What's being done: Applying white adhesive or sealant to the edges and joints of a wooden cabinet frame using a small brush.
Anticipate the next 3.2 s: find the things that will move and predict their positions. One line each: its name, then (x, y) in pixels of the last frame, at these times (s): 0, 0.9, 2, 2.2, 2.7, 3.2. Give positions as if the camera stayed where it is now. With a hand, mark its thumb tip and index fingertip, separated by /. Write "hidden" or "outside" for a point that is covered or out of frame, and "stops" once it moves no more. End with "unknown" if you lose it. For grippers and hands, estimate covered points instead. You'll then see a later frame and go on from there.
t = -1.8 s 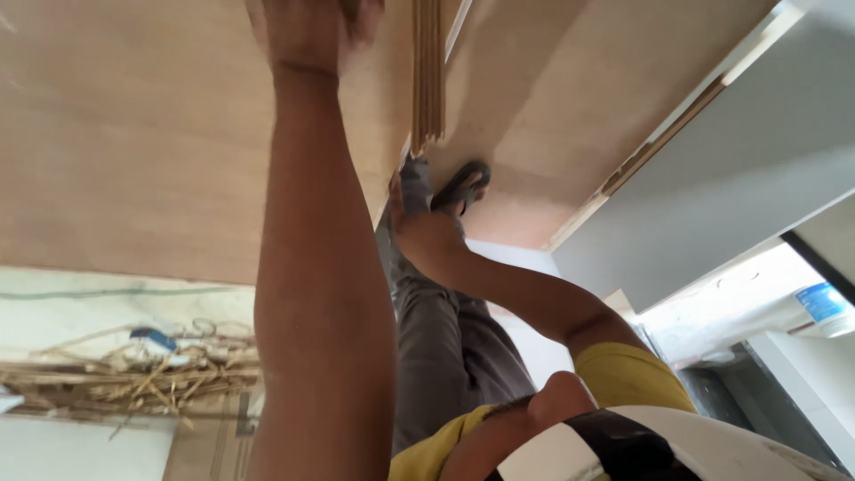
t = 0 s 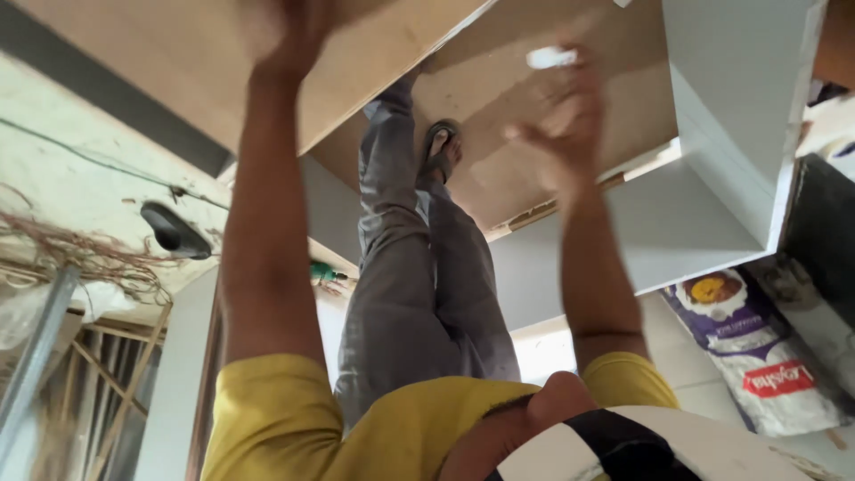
left hand: (288, 27)/outside (220, 70)/(176, 44) (224, 83)/(184, 72) (231, 88)/(193, 72) (225, 86)/(186, 71) (231, 84)/(195, 72)
right hand: (506, 129)/(552, 54) (385, 101)/(406, 79) (403, 93)/(418, 105) (374, 122)/(391, 112) (306, 175)/(310, 130) (320, 169)/(331, 126)

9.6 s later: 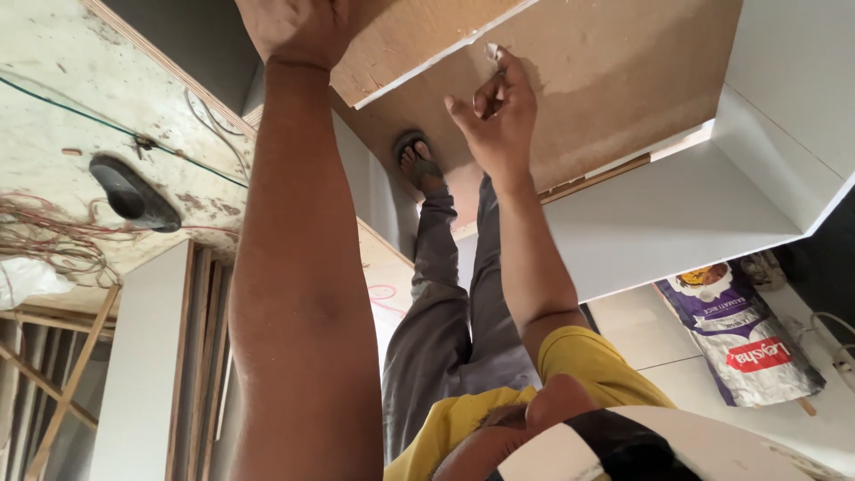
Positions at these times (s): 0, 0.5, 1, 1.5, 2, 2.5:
right hand: (448, 99)/(483, 50) (462, 91)/(521, 20) (357, 172)/(363, 169) (449, 116)/(499, 46) outside outside

